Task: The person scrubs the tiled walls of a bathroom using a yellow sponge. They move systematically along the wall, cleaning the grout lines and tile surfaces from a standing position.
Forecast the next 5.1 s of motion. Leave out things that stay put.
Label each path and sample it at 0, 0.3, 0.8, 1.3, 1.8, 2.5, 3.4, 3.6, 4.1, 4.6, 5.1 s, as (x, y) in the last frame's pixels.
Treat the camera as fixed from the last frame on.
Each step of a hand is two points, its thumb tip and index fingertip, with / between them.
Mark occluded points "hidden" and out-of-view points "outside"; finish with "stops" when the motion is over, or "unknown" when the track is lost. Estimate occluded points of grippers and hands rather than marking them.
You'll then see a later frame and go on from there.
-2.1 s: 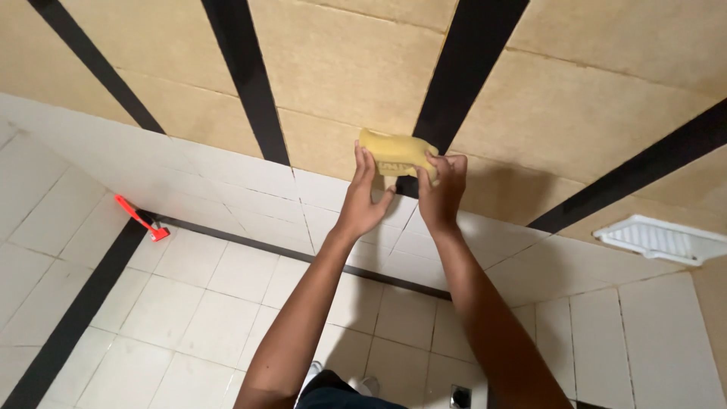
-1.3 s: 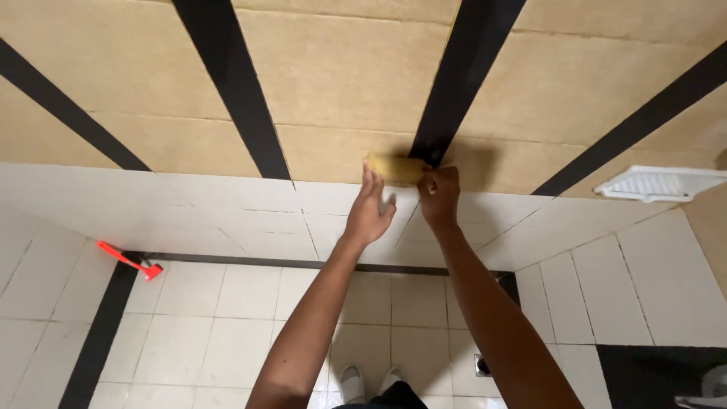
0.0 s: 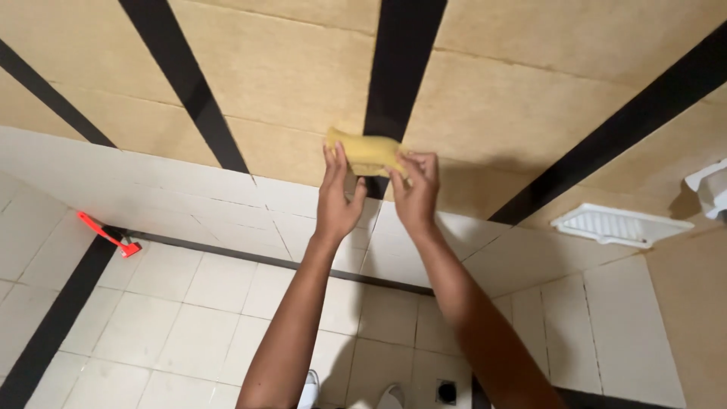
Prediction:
yellow sponge: (367, 153) (366, 180) (416, 192) (437, 166) (422, 212) (533, 170) (530, 216) (572, 196) (527, 217) (513, 231) (516, 236)
left hand: (361, 180)/(336, 138) (365, 201)/(345, 163) (409, 218)/(387, 177) (431, 197)/(412, 156) (416, 232)/(403, 201) (520, 202)/(508, 158) (507, 254)/(502, 210) (554, 230)/(548, 184) (511, 249)/(508, 212) (499, 261)/(489, 223) (495, 258)/(482, 220)
right hand: (390, 171)/(394, 154) (389, 197)/(393, 186) (436, 204)/(443, 191) (462, 187)/(470, 170) (444, 224)/(447, 213) (551, 188)/(567, 173) (553, 229)/(561, 218) (590, 210)/(605, 196) (542, 235)/(550, 222) (530, 244)/(537, 230) (521, 252)/(546, 230)

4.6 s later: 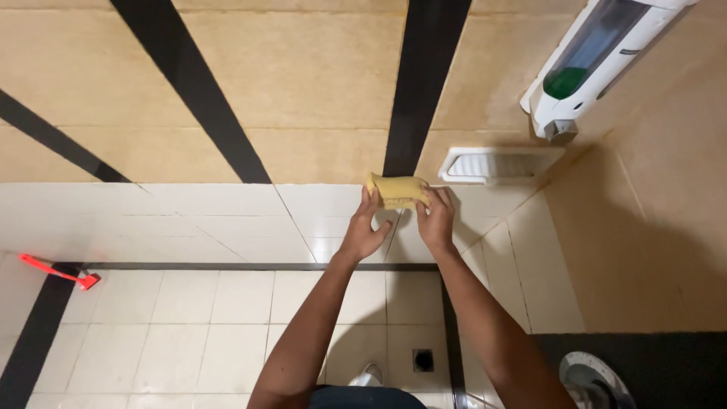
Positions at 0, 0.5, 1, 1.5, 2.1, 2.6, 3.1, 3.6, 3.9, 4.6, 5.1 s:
yellow sponge: (398, 191) (390, 195) (386, 173) (382, 198) (366, 191) (361, 184) (365, 188) (367, 201) (359, 214) (345, 242) (321, 267)
left hand: (389, 224)/(374, 188) (374, 221)/(351, 186) (381, 202)/(359, 170) (373, 223)/(352, 190) (364, 217)/(347, 187) (361, 212)/(336, 184) (360, 218)/(336, 188) (360, 225)/(337, 200) (347, 235)/(326, 207) (328, 263)/(309, 228) (300, 288)/(284, 251)
right hand: (418, 201)/(421, 185) (402, 210)/(416, 184) (402, 185)/(408, 164) (397, 207)/(403, 188) (385, 203)/(386, 188) (385, 190)/(382, 173) (387, 193)/(386, 173) (389, 204)/(388, 185) (376, 221)/(381, 201) (362, 254)/(372, 231) (331, 287)/(350, 257)

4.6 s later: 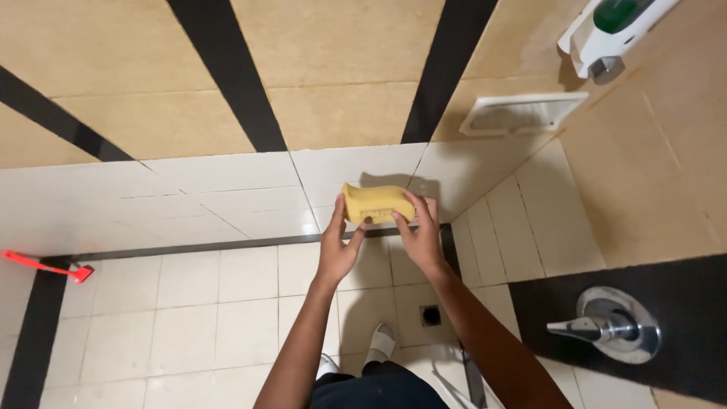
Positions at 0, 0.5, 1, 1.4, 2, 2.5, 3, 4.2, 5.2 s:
yellow sponge: (378, 203) (359, 229) (347, 234) (384, 217) (406, 147) (389, 172) (380, 197) (401, 167) (378, 201)
left hand: (363, 226)/(339, 193) (340, 252)/(320, 217) (333, 262)/(308, 224) (374, 246)/(348, 210) (398, 181)/(377, 141) (379, 196)/(373, 171) (371, 216)/(367, 197) (387, 181)/(375, 172) (365, 220)/(361, 199)
right hand: (395, 214)/(405, 191) (369, 249)/(389, 218) (358, 254)/(375, 219) (396, 232)/(408, 204) (414, 163)/(425, 139) (400, 183)/(406, 168) (390, 205)/(392, 195) (411, 166)/(422, 157) (386, 206)/(392, 195)

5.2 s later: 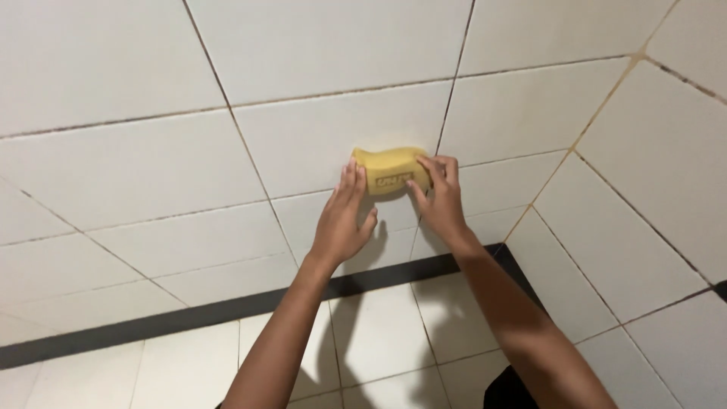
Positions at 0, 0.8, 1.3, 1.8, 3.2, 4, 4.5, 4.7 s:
yellow sponge: (392, 170) (408, 90) (396, 191) (389, 235) (346, 207) (341, 247) (335, 254) (319, 237)
left hand: (374, 213)/(360, 165) (395, 136)/(367, 72) (385, 227)/(369, 187) (382, 270)/(370, 237) (341, 236)/(313, 201) (344, 268)/(319, 239) (326, 265)/(311, 255) (312, 255)/(284, 237)
right hand: (409, 184)/(417, 157) (431, 106)/(445, 71) (416, 202)/(419, 182) (408, 245)/(410, 232) (368, 214)/(371, 196) (356, 238)/(358, 229) (346, 254)/(348, 233) (335, 245)/(334, 220)

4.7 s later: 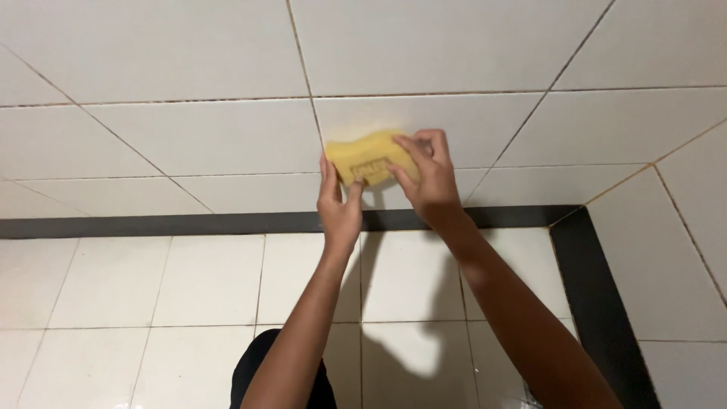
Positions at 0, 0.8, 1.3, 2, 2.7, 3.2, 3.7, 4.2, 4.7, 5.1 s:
yellow sponge: (370, 158) (360, 188) (363, 156) (368, 192) (379, 204) (352, 183) (367, 201) (379, 165) (391, 183) (408, 150)
left hand: (358, 180)/(326, 151) (365, 211)/(331, 185) (361, 186)/(318, 151) (371, 220)/(348, 194) (386, 225)/(354, 203) (364, 205)/(321, 177) (374, 228)/(344, 196) (383, 200)/(353, 163) (393, 219)/(372, 180) (403, 186)/(382, 144)
right hand: (390, 171)/(394, 138) (385, 200)/(379, 181) (395, 165)/(391, 150) (395, 200)/(390, 188) (406, 209)/(400, 198) (378, 193)/(370, 176) (392, 212)/(383, 195) (409, 179)/(406, 158) (417, 191)/(411, 181) (443, 162)/(441, 141)

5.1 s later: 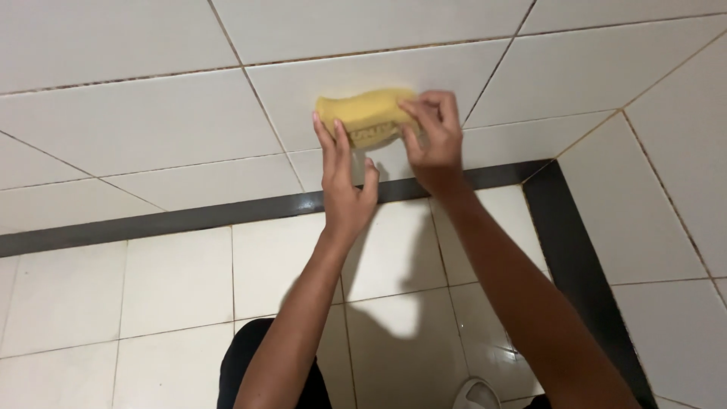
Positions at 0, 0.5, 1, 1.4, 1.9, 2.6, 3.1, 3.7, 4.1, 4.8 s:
yellow sponge: (367, 118) (380, 129) (408, 148) (439, 94) (454, 141) (479, 122) (478, 99) (416, 140) (397, 85) (339, 146)
left hand: (366, 160)/(336, 114) (374, 175)/(350, 128) (400, 191)/(386, 148) (427, 154)/(406, 100) (444, 190)/(432, 142) (462, 173)/(457, 124) (461, 155)/(445, 101) (407, 185)/(392, 142) (387, 143)/(359, 90) (353, 183)/(311, 153)
right hand: (406, 128)/(403, 104) (401, 155)/(402, 115) (436, 155)/(437, 131) (467, 113)/(476, 72) (479, 147)/(485, 120) (500, 137)/(506, 108) (504, 113)/(517, 73) (439, 152)/(444, 123) (429, 110)/(436, 63) (369, 156)/(366, 128)

